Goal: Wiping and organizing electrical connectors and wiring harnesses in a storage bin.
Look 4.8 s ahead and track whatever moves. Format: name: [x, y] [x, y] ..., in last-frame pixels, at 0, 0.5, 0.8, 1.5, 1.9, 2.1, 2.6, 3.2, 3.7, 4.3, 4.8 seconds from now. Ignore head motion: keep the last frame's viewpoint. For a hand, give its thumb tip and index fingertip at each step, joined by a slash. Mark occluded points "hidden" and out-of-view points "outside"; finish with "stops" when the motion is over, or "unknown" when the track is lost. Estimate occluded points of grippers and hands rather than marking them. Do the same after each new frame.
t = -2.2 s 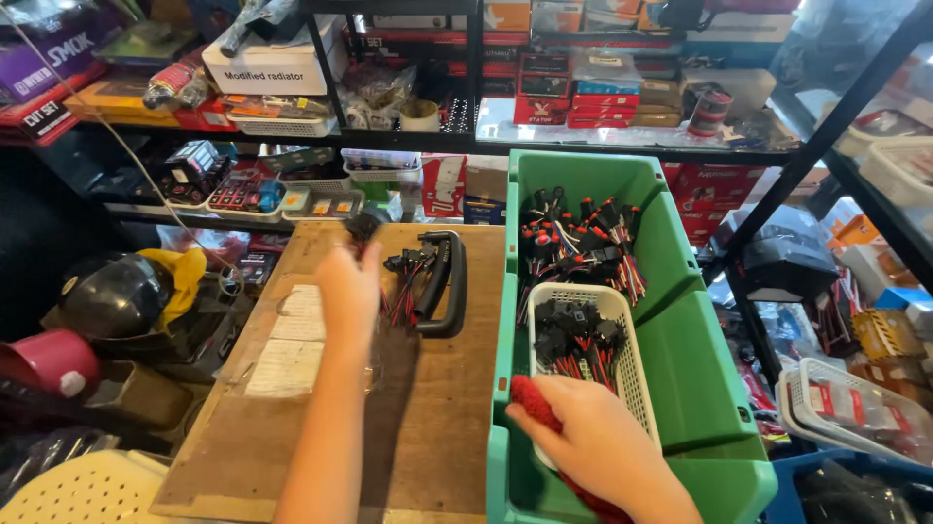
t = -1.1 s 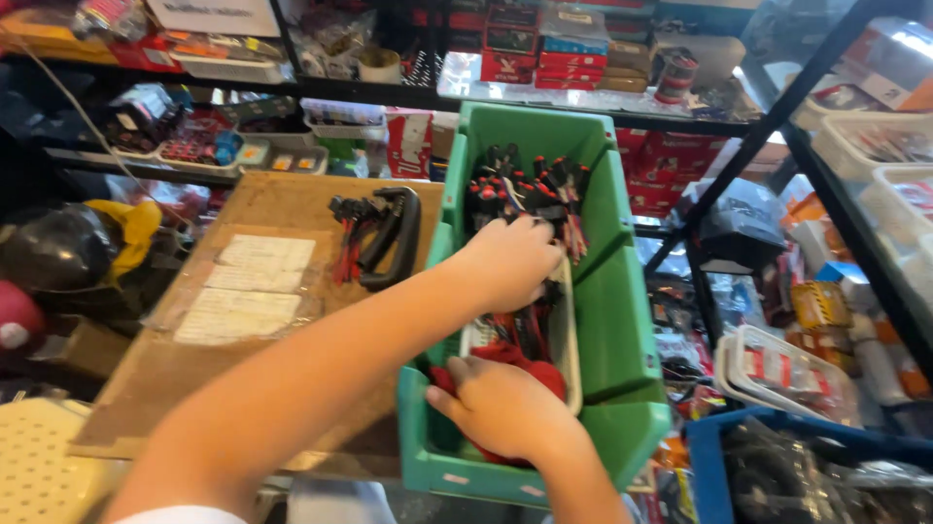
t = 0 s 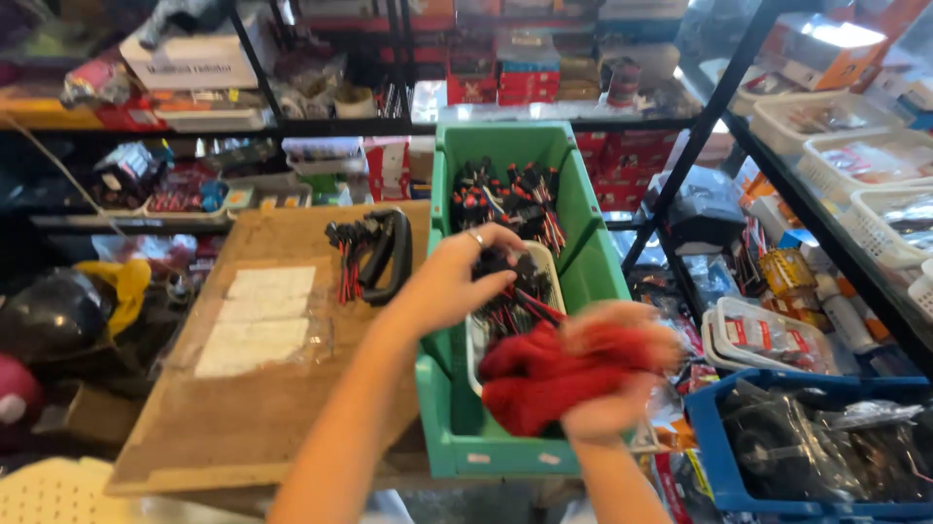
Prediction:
red cloth: [561, 373] [507, 369] [498, 374] [517, 354] [503, 319] [503, 321] [499, 351] [545, 326] [518, 340] [504, 355] [504, 367]
large bunch of black switches with red wires: [507, 279] [481, 258] [506, 245] [459, 209] [497, 235] [498, 226] [504, 241] [509, 256] [508, 250] [515, 266] [517, 271]
left hand: [508, 280]/[522, 251] [505, 271]/[494, 204] [529, 280]/[539, 270] [464, 222]/[476, 246] [501, 253]/[497, 294] [495, 236]/[472, 273] [507, 251]/[477, 284] [509, 267]/[487, 290] [511, 256]/[483, 284] [518, 286]/[495, 296] [514, 281]/[496, 291]
right hand: [652, 372]/[636, 326] [506, 325]/[506, 304] [524, 297]/[507, 312] [577, 292]/[555, 289] [541, 252]/[526, 234] [533, 264]/[525, 245] [517, 280]/[524, 308] [625, 278]/[627, 261] [563, 274]/[581, 267] [537, 286]/[541, 265] [549, 283]/[550, 302]

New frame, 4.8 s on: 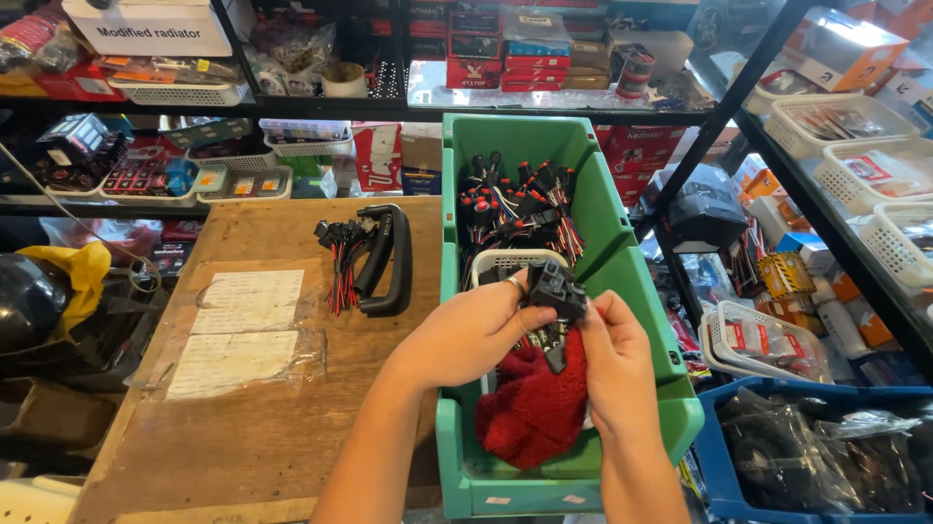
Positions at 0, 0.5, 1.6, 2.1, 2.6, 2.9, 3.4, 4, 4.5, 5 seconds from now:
red cloth: [534, 402] [572, 380] [540, 395] [582, 375] [555, 384] [540, 379] [536, 385] [578, 376] [537, 390] [553, 390]
large bunch of black switches with red wires: [553, 297] [564, 292] [550, 291] [553, 285] [567, 298] [541, 265] [545, 271] [562, 299] [549, 292] [555, 300]
left hand: [553, 312]/[529, 320] [554, 315]/[526, 314] [546, 319]/[515, 311] [552, 312]/[517, 305] [560, 326]/[528, 321] [539, 284]/[510, 293] [545, 292]/[512, 301] [549, 312]/[518, 317] [544, 316]/[513, 313] [544, 307]/[519, 310]
right hand: [583, 305]/[585, 328] [636, 352]/[683, 317] [569, 318]/[565, 321] [695, 328]/[688, 299] [625, 311]/[618, 294] [574, 322]/[593, 288] [559, 319]/[566, 299] [678, 319]/[661, 287] [561, 326]/[574, 299] [634, 306]/[604, 301]

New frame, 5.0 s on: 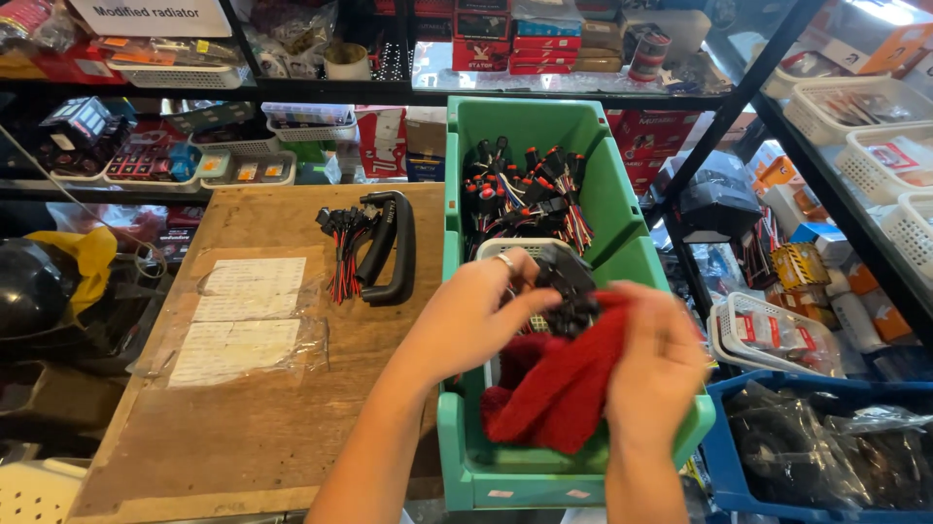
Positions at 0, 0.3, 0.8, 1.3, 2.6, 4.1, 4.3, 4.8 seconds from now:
red cloth: [561, 381] [589, 373] [539, 383] [582, 352] [605, 351] [587, 366] [600, 360] [573, 364]
large bunch of black switches with red wires: [566, 290] [572, 299] [543, 277] [545, 285] [560, 311] [567, 312] [571, 316] [567, 307]
left hand: [554, 296]/[528, 299] [552, 287]/[521, 315] [525, 257]/[514, 289] [528, 258]/[505, 302] [548, 284]/[501, 322] [555, 303]/[543, 314] [558, 312]/[545, 310] [561, 310]/[538, 305]
right hand: [648, 297]/[616, 292] [678, 300]/[682, 287] [566, 325]/[569, 300] [658, 294]/[651, 275] [702, 314]/[701, 300] [680, 311]/[674, 302] [676, 336]/[702, 328] [637, 307]/[647, 302]

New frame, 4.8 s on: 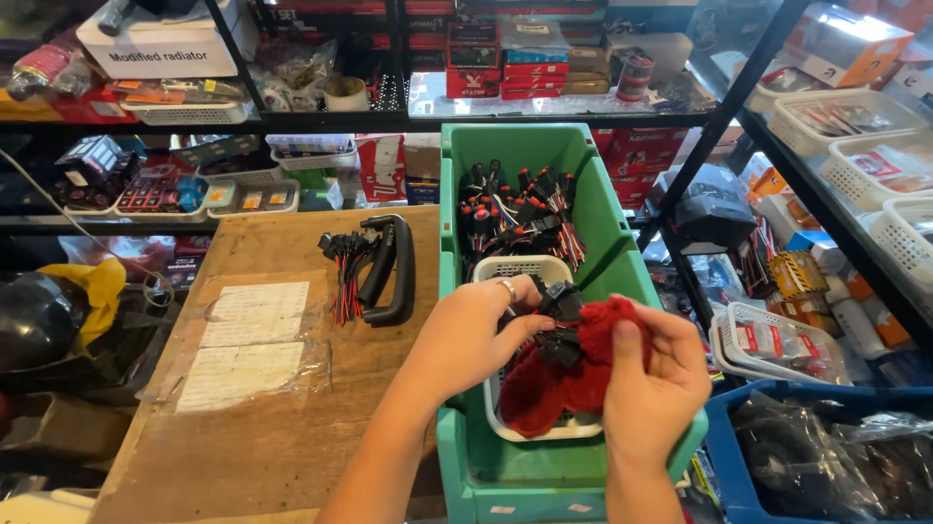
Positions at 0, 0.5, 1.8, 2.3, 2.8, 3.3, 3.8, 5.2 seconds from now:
red cloth: [566, 376] [557, 386] [560, 394] [562, 395] [555, 403] [604, 354] [571, 381] [546, 400]
large bunch of black switches with red wires: [557, 320] [554, 325] [547, 334] [542, 337] [546, 344] [554, 342] [543, 346] [526, 294]
left hand: [551, 323]/[530, 319] [552, 326]/[521, 331] [538, 311]/[512, 328] [538, 310]/[510, 327] [541, 314]/[516, 336] [545, 321]/[525, 334] [546, 327]/[516, 335] [501, 266]/[491, 293]
right hand: [624, 318]/[634, 313] [595, 318]/[600, 309] [559, 330]/[562, 310] [560, 339]/[573, 308] [549, 328]/[551, 328] [671, 309]/[665, 295] [576, 319]/[574, 320] [577, 320]/[560, 323]

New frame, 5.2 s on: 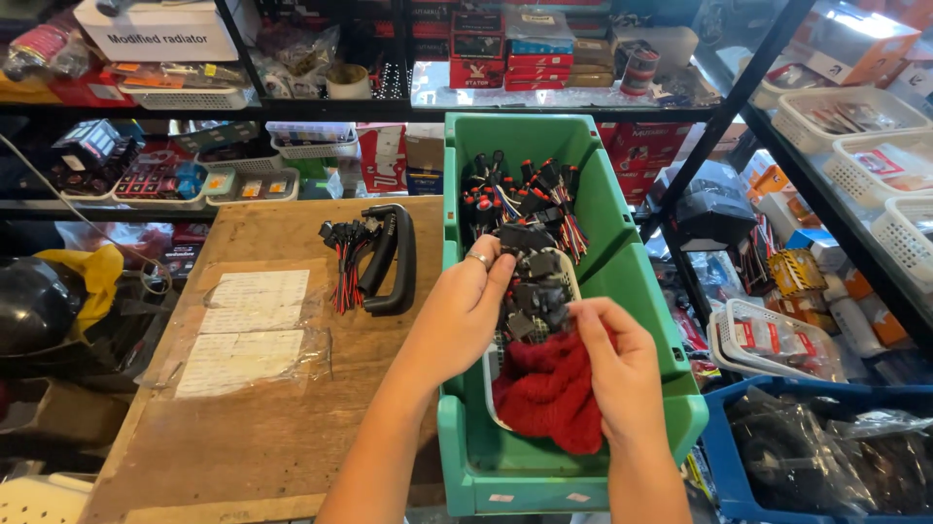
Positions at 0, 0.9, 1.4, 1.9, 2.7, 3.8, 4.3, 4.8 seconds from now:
large bunch of black switches with red wires: [534, 284] [550, 282] [551, 290] [553, 296] [553, 301] [556, 308] [551, 309] [548, 294]
left hand: [509, 256]/[498, 282] [553, 310]/[524, 308] [514, 315]/[520, 296] [515, 324]/[525, 285] [512, 317]/[521, 296] [504, 322]/[529, 298] [504, 322]/[525, 302] [515, 310]/[507, 325]
right hand: [583, 310]/[566, 314] [584, 316]/[581, 308] [556, 331]/[554, 327] [557, 328]/[557, 334] [579, 319]/[571, 339] [584, 319]/[581, 319] [576, 321]/[576, 324] [594, 316]/[585, 314]

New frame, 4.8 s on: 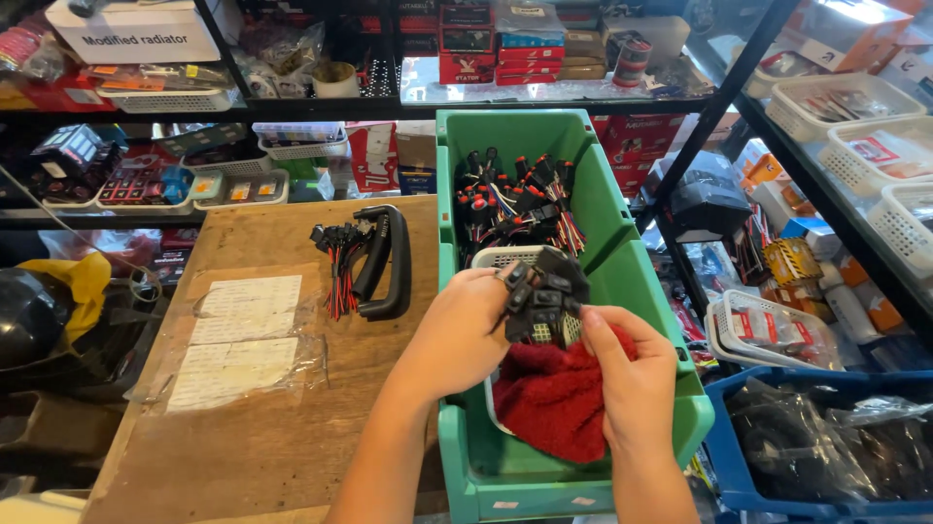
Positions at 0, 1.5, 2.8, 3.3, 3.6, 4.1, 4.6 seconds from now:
large bunch of black switches with red wires: [542, 295] [547, 303] [554, 322] [561, 322] [558, 323] [548, 320] [557, 322]
left hand: [509, 313]/[502, 328] [510, 328]/[512, 315] [513, 336]/[535, 306] [500, 338]/[552, 316] [498, 340]/[543, 324] [520, 333]/[518, 330] [518, 335]/[541, 328]
right hand: [589, 316]/[580, 314] [563, 338]/[589, 319] [553, 330]/[565, 320] [607, 331]/[610, 324] [591, 331]/[588, 321] [518, 376]/[574, 309] [563, 337]/[588, 326]

